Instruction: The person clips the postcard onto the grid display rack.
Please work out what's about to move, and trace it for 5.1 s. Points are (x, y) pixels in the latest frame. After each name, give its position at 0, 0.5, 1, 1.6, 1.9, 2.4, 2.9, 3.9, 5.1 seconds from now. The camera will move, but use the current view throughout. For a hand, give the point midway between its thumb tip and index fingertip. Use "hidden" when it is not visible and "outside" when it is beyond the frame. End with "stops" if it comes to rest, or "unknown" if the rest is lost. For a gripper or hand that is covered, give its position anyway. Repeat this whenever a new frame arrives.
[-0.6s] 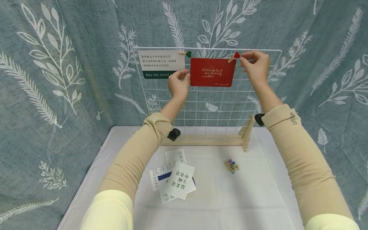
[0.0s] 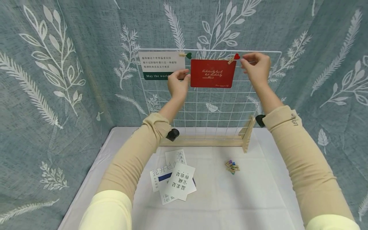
left hand: (182, 74) (180, 76) (175, 87) (175, 109) (176, 124) (163, 147) (162, 173) (168, 180) (168, 183)
right hand: (233, 60) (234, 63) (235, 70) (238, 86) (237, 99) (232, 115) (227, 136) (227, 159) (232, 161)

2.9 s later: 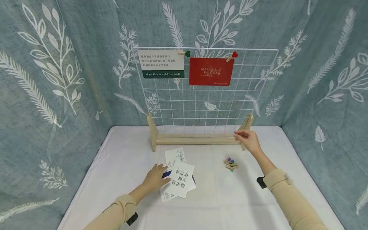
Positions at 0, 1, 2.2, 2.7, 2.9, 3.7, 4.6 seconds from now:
left hand: (162, 171) (168, 179) (168, 182) (168, 181) stops
right hand: (226, 134) (226, 157) (230, 159) stops

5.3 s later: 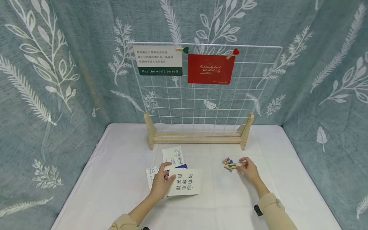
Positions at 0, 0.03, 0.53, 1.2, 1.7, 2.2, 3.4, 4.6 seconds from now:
white postcard with three rows of large Chinese characters: (184, 182) (183, 183) (185, 185) (189, 188) (187, 186) (188, 180) (190, 158) (195, 150)
wooden clip with teal heart: hidden hidden (234, 165) (234, 166) (233, 165) (234, 162) (239, 145) (238, 145)
left hand: (168, 168) (167, 167) (177, 171) (177, 171) (178, 175) (176, 170) (177, 151) (181, 144)
right hand: (230, 163) (230, 163) (228, 164) (226, 166) (227, 166) (226, 160) (228, 143) (227, 143)

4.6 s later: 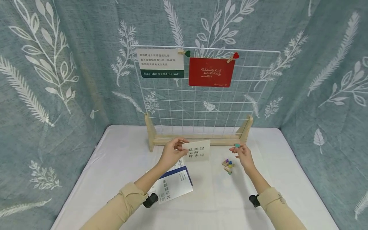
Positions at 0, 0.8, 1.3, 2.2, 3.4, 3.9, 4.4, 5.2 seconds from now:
white postcard with three rows of large Chinese characters: (196, 151) (213, 141) (227, 128) (236, 99) (250, 81) stops
wooden clip with teal heart: (237, 146) (240, 140) (252, 126) (256, 105) (270, 57) (265, 61) stops
left hand: (182, 146) (197, 135) (209, 121) (220, 90) (232, 73) stops
right hand: (227, 144) (230, 138) (241, 126) (248, 105) (263, 57) (259, 59) (257, 59) (260, 59)

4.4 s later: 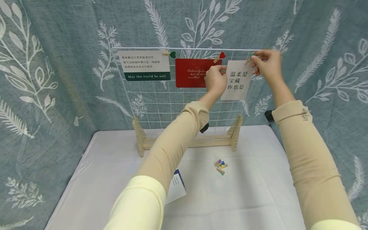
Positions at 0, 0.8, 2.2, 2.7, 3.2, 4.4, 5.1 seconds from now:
left hand: (217, 72) (219, 72) (215, 72) (208, 71) (201, 75) (177, 94) (160, 111)
right hand: (243, 58) (246, 58) (253, 62) (249, 66) (241, 74) (230, 99) (226, 114)

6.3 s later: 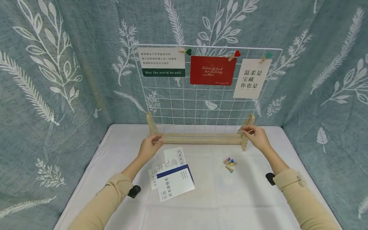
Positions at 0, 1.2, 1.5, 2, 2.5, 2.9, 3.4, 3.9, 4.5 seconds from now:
white postcard with one line of Chinese text and small print: (175, 185) (175, 185) (175, 185) (176, 184) (174, 177) (175, 176) (175, 176) (175, 176) (174, 173)
left hand: (158, 137) (157, 168) (155, 177) (155, 180) (155, 178) (156, 177) stops
right hand: (233, 130) (228, 153) (229, 157) (230, 163) stops

